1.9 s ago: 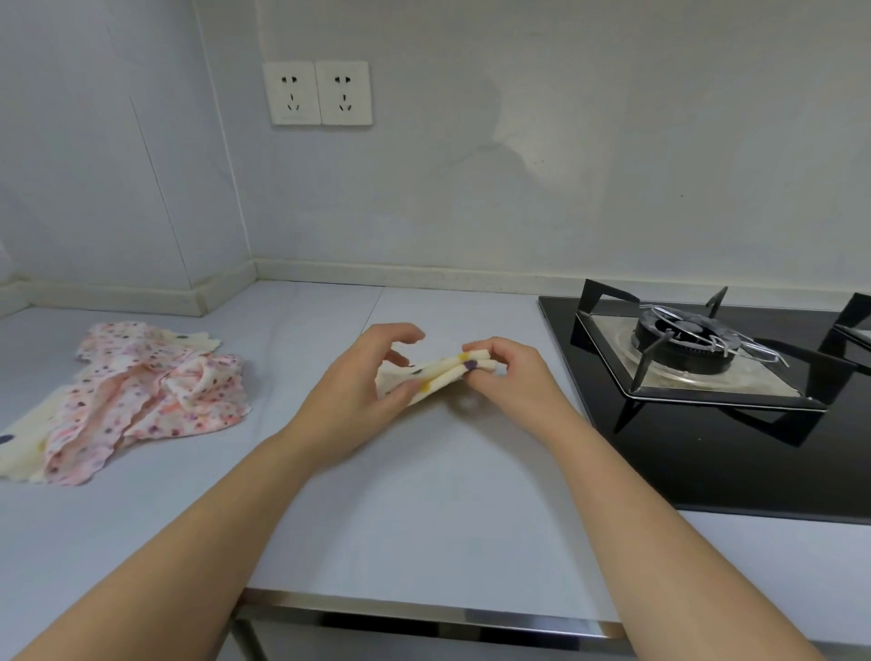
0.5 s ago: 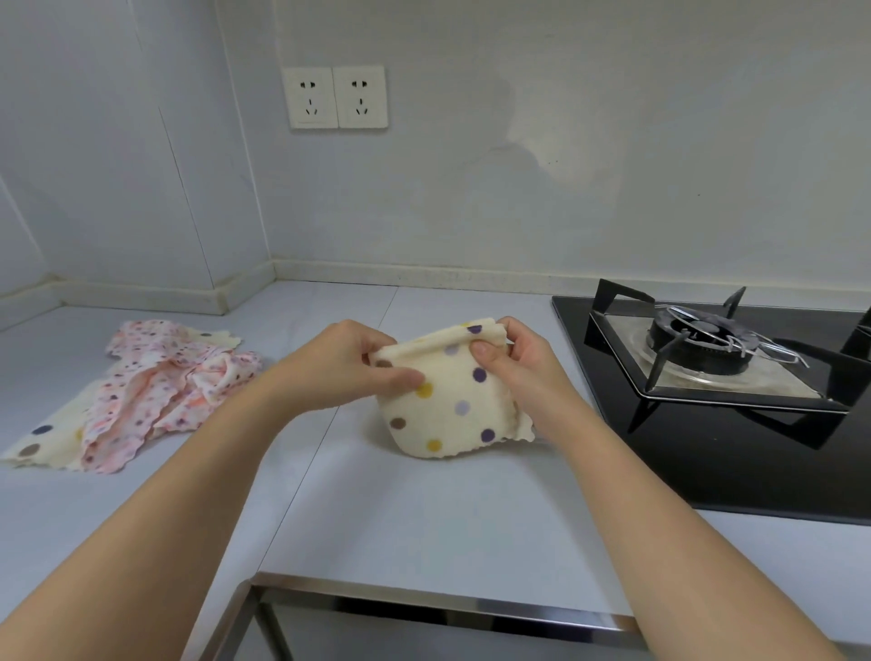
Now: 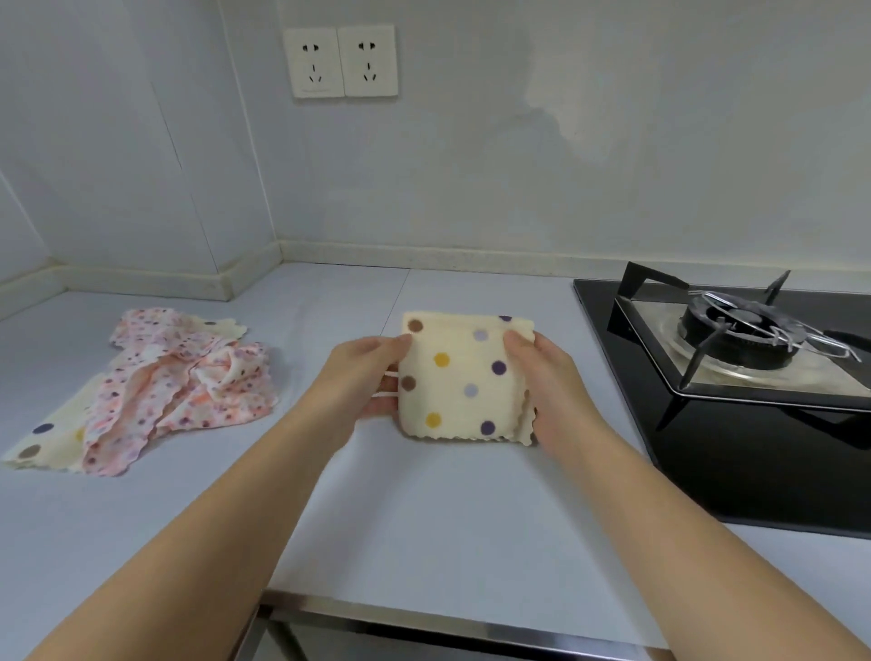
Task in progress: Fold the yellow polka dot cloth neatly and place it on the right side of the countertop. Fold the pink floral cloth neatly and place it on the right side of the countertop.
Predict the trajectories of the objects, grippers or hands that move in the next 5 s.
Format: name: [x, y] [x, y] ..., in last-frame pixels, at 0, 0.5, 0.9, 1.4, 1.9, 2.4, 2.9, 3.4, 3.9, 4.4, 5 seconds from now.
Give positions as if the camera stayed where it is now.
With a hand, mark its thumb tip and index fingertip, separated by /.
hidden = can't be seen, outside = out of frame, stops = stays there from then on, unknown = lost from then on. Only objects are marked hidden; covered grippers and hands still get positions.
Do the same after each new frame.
yellow polka dot cloth: [465, 377] [462, 314] outside outside hidden outside outside outside outside outside hidden
left hand: [410, 343]/[414, 351] [386, 258]/[397, 276] outside outside unknown
right hand: [507, 334]/[489, 334] [522, 288]/[497, 296] outside outside unknown

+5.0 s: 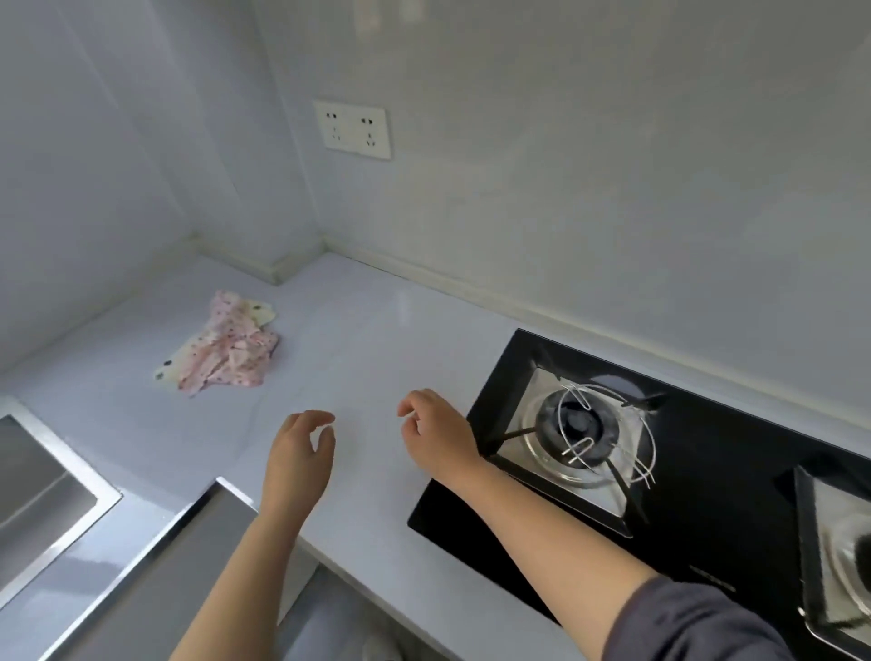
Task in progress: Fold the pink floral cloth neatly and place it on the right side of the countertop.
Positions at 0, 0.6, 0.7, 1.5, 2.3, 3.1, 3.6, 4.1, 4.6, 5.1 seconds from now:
pink floral cloth: [212, 341] [200, 321] [199, 328] [267, 406] [298, 424] [281, 411] [292, 406] [277, 427] [290, 433] [306, 424]
left hand: [324, 429]/[332, 417] [203, 336]/[204, 331] [197, 323]/[203, 319] [292, 364]/[293, 366] [304, 373]/[312, 361] [301, 381]/[299, 383] [302, 380]/[307, 366] [288, 363]/[272, 379] [298, 361]/[293, 378] [306, 361]/[307, 363]
right hand: [412, 414]/[401, 411] [259, 348]/[260, 341] [260, 349]/[261, 337] [371, 399]/[356, 377] [395, 399]/[401, 380] [365, 414]/[358, 396] [386, 391]/[383, 394] [382, 400]/[382, 414] [399, 415]/[392, 424] [404, 412]/[410, 411]

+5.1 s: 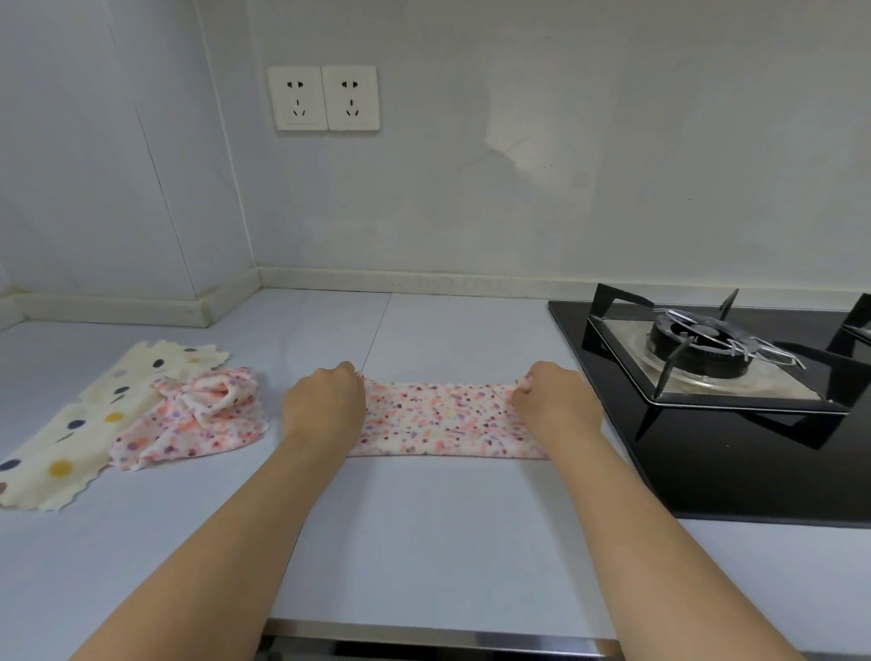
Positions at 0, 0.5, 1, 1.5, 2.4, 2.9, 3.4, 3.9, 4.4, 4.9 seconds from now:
pink floral cloth: [441, 420] [432, 416] [448, 428] [431, 405] [456, 396] [451, 404] [459, 405] [433, 377] [432, 379] [439, 369]
left hand: [343, 374]/[339, 383] [396, 406]/[390, 378] [429, 454]/[420, 433] [394, 378]/[406, 392] [401, 375]/[392, 407] [389, 392]/[387, 378] [453, 410]/[463, 381] [448, 403]/[440, 406] [434, 402]/[414, 399] [408, 359]/[406, 349]
right hand: [531, 386]/[532, 386] [453, 403]/[469, 369] [509, 382]/[482, 359] [459, 408]/[425, 391] [486, 369]/[496, 403] [495, 375]/[505, 390] [536, 374]/[525, 388] [499, 391]/[464, 385] [497, 400]/[457, 372] [469, 381]/[465, 373]

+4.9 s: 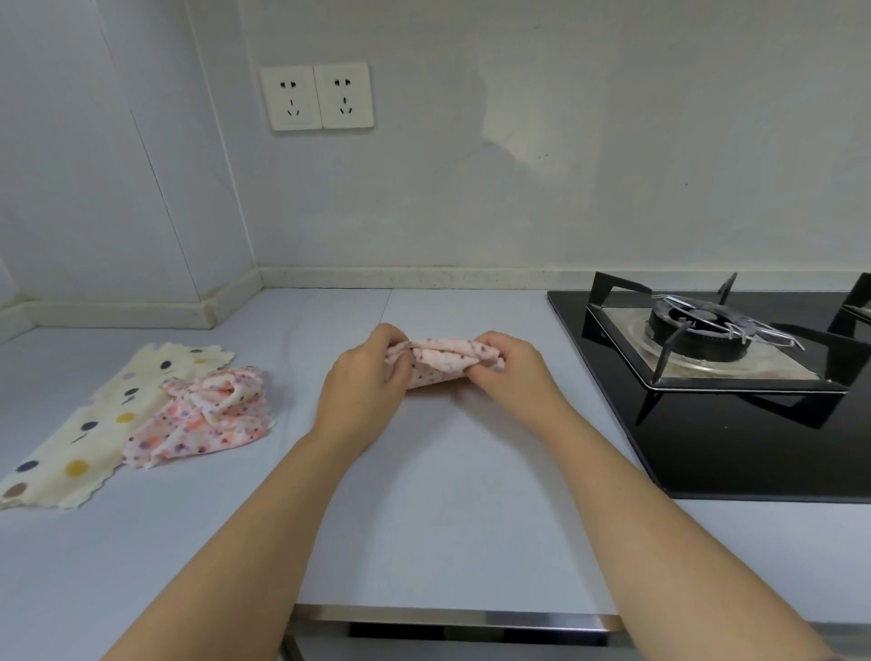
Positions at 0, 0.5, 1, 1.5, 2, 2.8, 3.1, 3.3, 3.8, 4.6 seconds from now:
pink floral cloth: [438, 361] [454, 377] [446, 381] [440, 387] [437, 393] [445, 376] [452, 352] [464, 279] outside outside
left hand: [407, 352]/[406, 342] [428, 347]/[430, 337] [452, 343]/[450, 346] [455, 322]/[434, 345] [458, 326]/[444, 347] [417, 334]/[375, 352] [423, 332]/[422, 333] [436, 280]/[424, 286] outside outside
right hand: [468, 371]/[465, 364] [462, 351]/[454, 346] [465, 328]/[448, 341] [461, 324]/[439, 336] [455, 331]/[451, 322] [490, 313]/[493, 322] [484, 287]/[485, 297] [492, 223]/[494, 230] outside outside

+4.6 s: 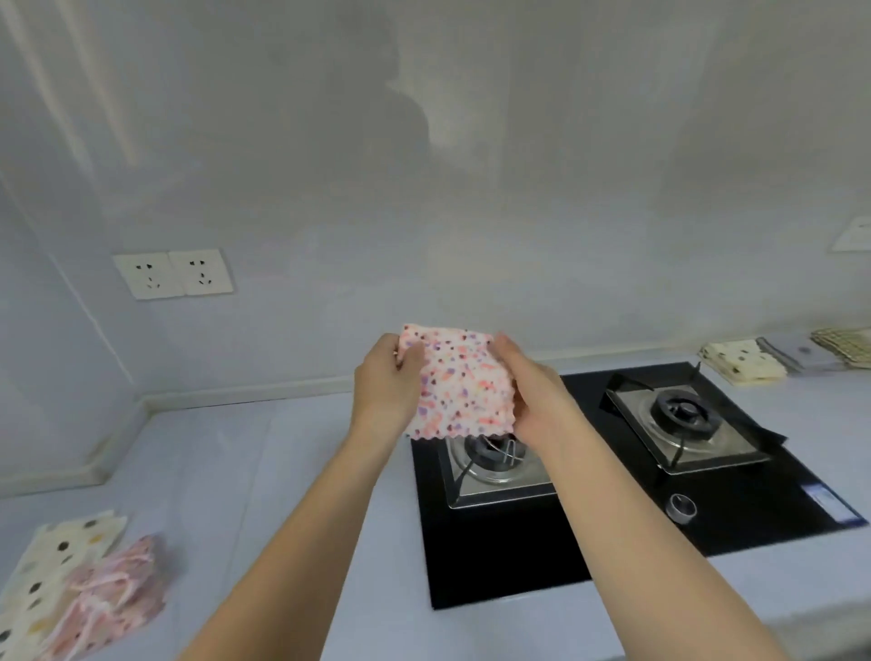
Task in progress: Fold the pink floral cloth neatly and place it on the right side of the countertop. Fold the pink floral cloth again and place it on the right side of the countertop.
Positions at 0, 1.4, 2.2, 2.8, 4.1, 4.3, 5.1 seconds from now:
pink floral cloth: [457, 383] outside outside outside hidden hidden hidden
pink floral cloth: [109, 597] [109, 597] [109, 597] [109, 597] [109, 597] [109, 597] [134, 579]
left hand: [412, 338]/[416, 360] outside [868, 329]/[858, 332] outside [586, 529]/[584, 529] [447, 530]/[448, 529] [125, 601]/[120, 588]
right hand: [485, 345]/[477, 355] outside outside outside [630, 474]/[610, 463] [506, 481]/[486, 478] [232, 571]/[223, 577]

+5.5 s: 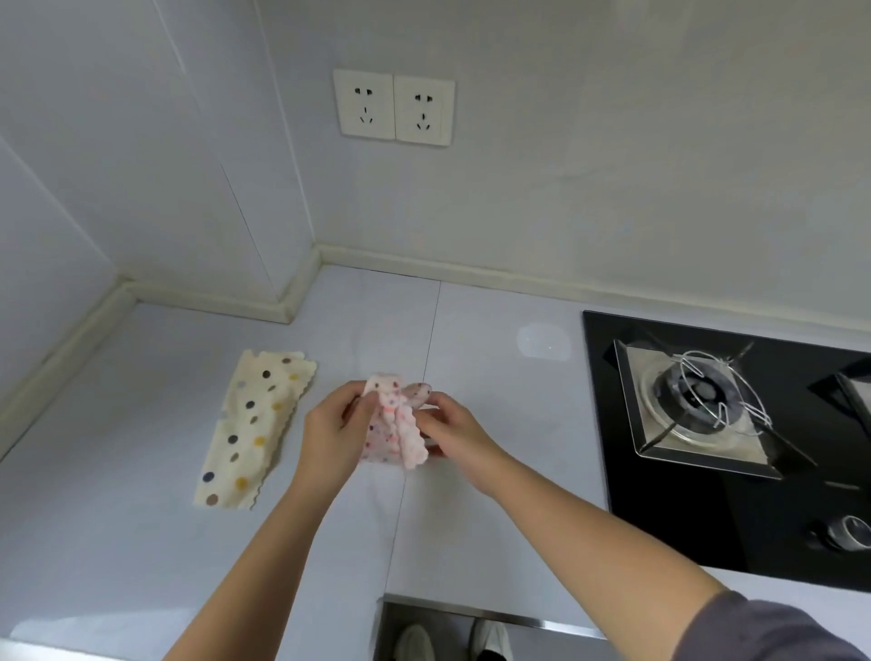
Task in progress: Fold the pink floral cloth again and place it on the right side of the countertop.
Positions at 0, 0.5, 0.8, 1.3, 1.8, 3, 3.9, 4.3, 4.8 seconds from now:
pink floral cloth: [392, 423] [443, 450] [455, 445] [487, 449] [457, 444] [471, 428] [484, 442] [477, 432] [467, 434]
left hand: [368, 397]/[386, 399] [413, 408]/[433, 412] [466, 430]/[466, 419] [449, 404]/[471, 408] [460, 474]/[450, 452] [425, 537]/[437, 503] [415, 422]/[420, 429] [403, 405]/[403, 414] [460, 442]/[441, 417]
right hand: [406, 414]/[403, 407] [514, 390]/[500, 398] [481, 457]/[484, 424] [547, 410]/[530, 392] [536, 469]/[502, 441] [536, 468]/[536, 464] [549, 410]/[563, 423] [536, 391]/[534, 403] [487, 439]/[493, 410]

